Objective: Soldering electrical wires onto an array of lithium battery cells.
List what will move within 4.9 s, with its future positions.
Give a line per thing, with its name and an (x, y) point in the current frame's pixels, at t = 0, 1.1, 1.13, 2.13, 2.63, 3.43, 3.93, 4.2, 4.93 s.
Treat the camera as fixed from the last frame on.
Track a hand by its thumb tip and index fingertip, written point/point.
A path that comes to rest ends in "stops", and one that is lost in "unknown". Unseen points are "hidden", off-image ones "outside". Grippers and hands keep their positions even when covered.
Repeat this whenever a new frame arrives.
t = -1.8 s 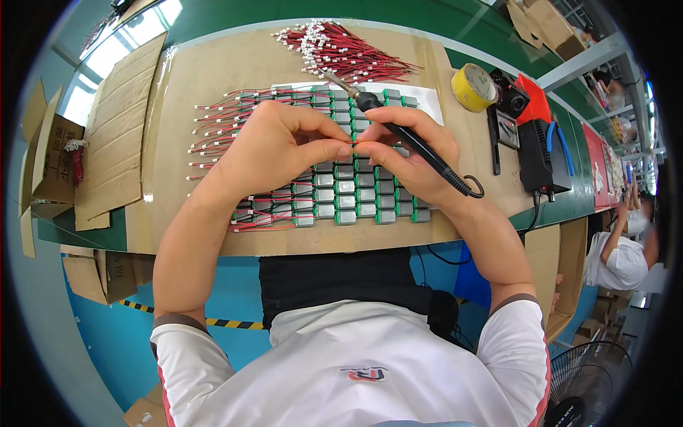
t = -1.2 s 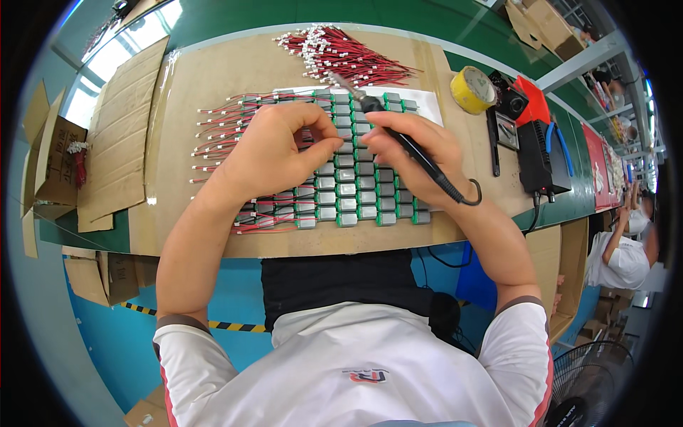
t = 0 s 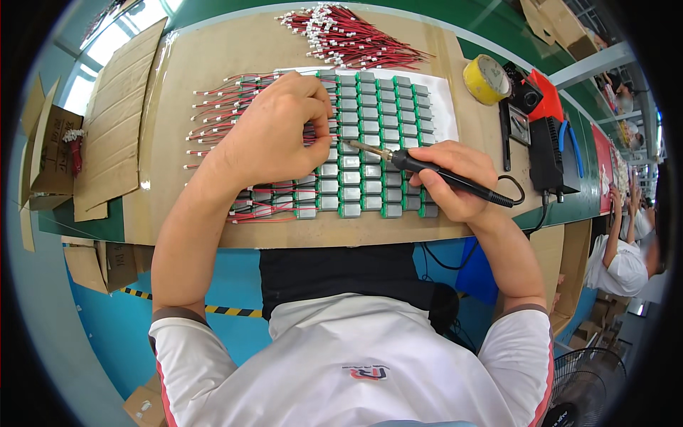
black soldering iron: (425, 169) (429, 164) (429, 163) (370, 117) (396, 122) (424, 184) stops
right hand: (421, 174)/(413, 151) (425, 169)/(417, 145) (425, 167)/(417, 143) (352, 140)/(340, 117) (381, 142)/(375, 102) (423, 193)/(416, 168) stops

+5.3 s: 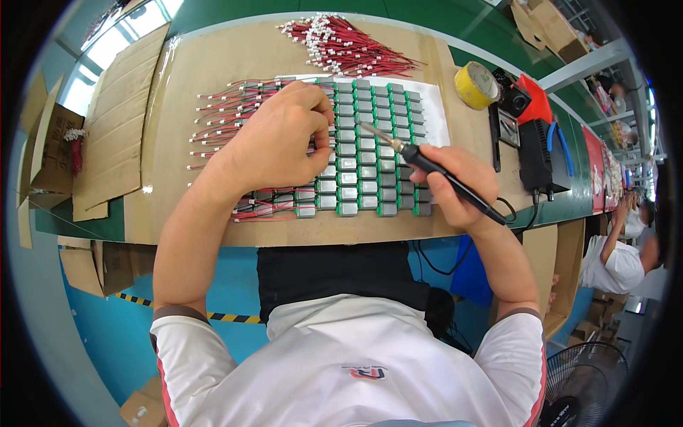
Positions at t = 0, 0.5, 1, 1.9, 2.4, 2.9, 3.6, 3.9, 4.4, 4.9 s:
black soldering iron: (430, 165) (419, 47) (392, 56) (413, 51) (432, 58) (391, 100) (388, 125) (432, 149) (422, 178) (417, 179)
red and black connector wire: hidden hidden hidden (382, 50) (387, 62) (347, 120) (306, 148) (291, 155) (300, 165) (298, 163)
left hand: (319, 150)/(311, 149) (319, 152)/(314, 151) (317, 153)/(312, 152) (317, 157)/(313, 153) (323, 155)/(319, 144) (340, 136)/(340, 121) (333, 150)/(333, 138) (317, 153)/(318, 140) (315, 165)/(311, 161) (312, 164)/(308, 159)
right hand: (428, 172)/(423, 144) (395, 42)/(389, 31) (376, 57)/(369, 47) (396, 52)/(392, 39) (403, 68)/(409, 49) (364, 118)/(362, 92) (361, 136)/(354, 109) (423, 165)/(419, 119) (417, 183)/(412, 161) (414, 186)/(407, 164)

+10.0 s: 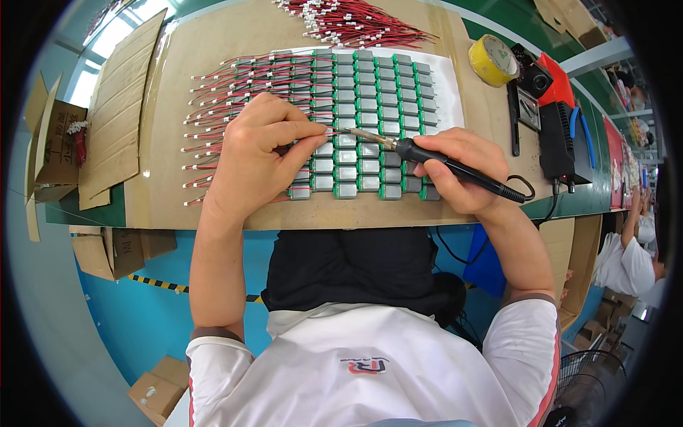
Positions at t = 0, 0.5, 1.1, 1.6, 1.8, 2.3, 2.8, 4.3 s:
black soldering iron: (429, 158) (430, 158) (432, 162) (428, 171) (425, 171) (424, 171) (426, 172) (444, 30)
left hand: (315, 140)/(321, 128) (315, 140)/(321, 129) (314, 144)/(319, 135) (310, 148)/(315, 142) stops
right hand: (425, 164)/(419, 139) (426, 165)/(420, 141) (429, 169)/(423, 143) (425, 179)/(417, 152) (423, 179)/(415, 153) (421, 179)/(413, 155) (421, 179)/(415, 154) (421, 31)/(416, 14)

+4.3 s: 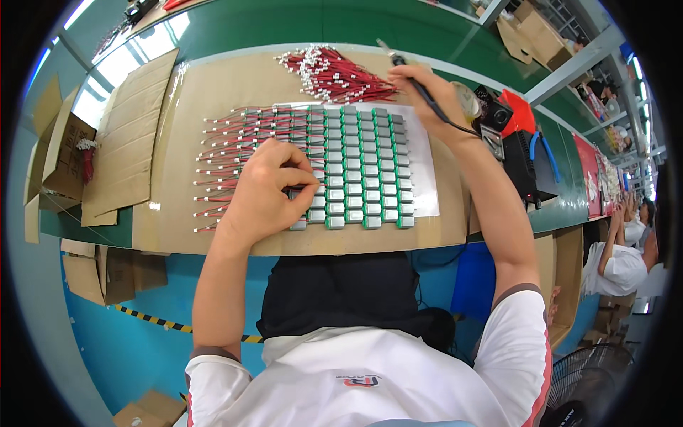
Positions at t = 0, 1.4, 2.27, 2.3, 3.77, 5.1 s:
black soldering iron: (415, 83) (385, 158) (393, 158) (393, 157) (402, 204) (403, 204)
red and black connector wire: hidden (365, 174) (340, 183) (339, 184) (296, 193) hidden
left hand: (308, 188)/(312, 182) (347, 183)/(345, 174) (349, 190)/(348, 182) (348, 190)/(346, 182) (306, 193)/(303, 192) unknown
right hand: (396, 86)/(393, 71) (363, 178)/(359, 152) (365, 183)/(363, 155) (365, 182)/(363, 155) (400, 212)/(392, 190) (402, 212)/(394, 191)

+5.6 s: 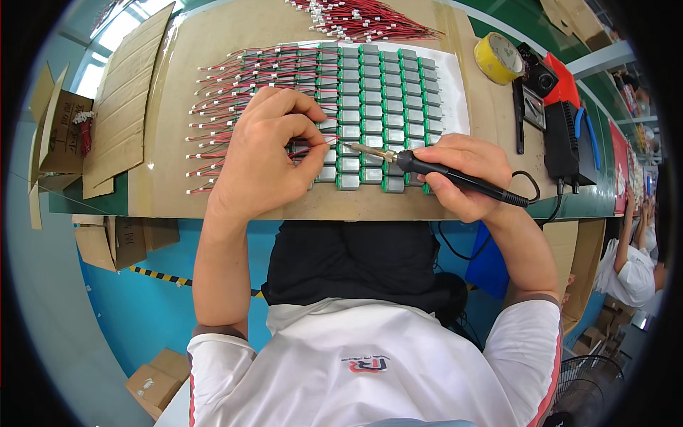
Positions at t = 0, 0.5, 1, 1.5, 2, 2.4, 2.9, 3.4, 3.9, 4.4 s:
left hand: (314, 145)/(309, 145) (314, 147)/(311, 142) (314, 146)/(311, 141) (316, 140)/(319, 131) (318, 147)/(318, 141) (318, 154)/(313, 154) stops

